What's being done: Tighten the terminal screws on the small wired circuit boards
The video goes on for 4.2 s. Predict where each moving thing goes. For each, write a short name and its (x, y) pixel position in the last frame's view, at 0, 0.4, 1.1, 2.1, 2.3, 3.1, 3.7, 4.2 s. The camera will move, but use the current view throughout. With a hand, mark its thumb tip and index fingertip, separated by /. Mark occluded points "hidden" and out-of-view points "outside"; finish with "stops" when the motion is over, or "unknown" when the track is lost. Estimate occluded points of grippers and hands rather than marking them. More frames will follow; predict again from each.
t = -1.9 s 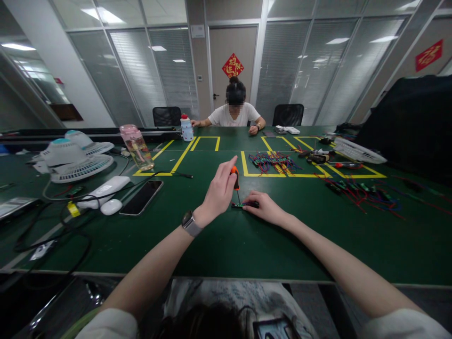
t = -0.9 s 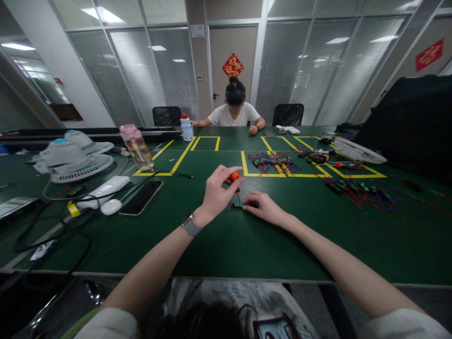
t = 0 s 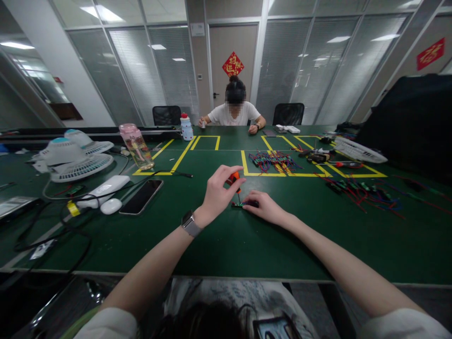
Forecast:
left hand: (242, 179)/(244, 169) (241, 177)/(243, 170) (238, 176)/(243, 167) (241, 179)/(244, 164) (237, 177)/(244, 162) (237, 175)/(240, 160) (233, 171)/(238, 158) (238, 176)/(240, 164)

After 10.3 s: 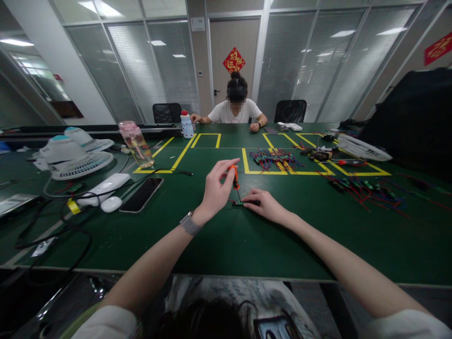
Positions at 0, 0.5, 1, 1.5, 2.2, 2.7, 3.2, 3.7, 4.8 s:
left hand: (236, 170)/(242, 162) (235, 168)/(240, 162) (243, 176)/(244, 167) (242, 176)/(244, 163) (242, 177)/(243, 164) (238, 173)/(243, 164) (234, 172)/(241, 159) (235, 172)/(242, 161) (238, 173)/(242, 166)

